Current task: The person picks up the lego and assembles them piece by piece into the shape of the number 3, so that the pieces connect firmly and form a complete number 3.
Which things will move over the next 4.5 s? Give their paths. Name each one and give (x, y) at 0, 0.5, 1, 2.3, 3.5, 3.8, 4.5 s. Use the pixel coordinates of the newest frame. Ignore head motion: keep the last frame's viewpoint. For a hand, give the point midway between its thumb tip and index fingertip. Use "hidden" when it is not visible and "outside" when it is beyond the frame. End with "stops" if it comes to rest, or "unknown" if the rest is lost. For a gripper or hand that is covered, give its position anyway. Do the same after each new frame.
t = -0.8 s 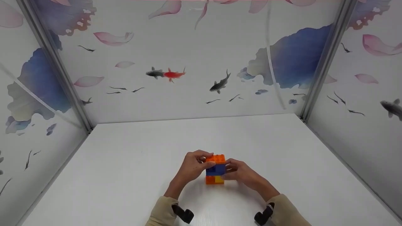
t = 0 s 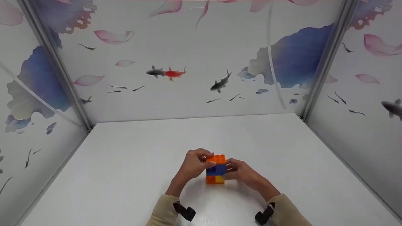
orange, blue and yellow lego assembly: (216, 170) (215, 171) (213, 164) (209, 148) (207, 156) stops
left hand: (218, 158) (217, 159) (208, 146) (207, 151) (205, 160) stops
right hand: (224, 170) (222, 170) (219, 164) (219, 147) (216, 158) stops

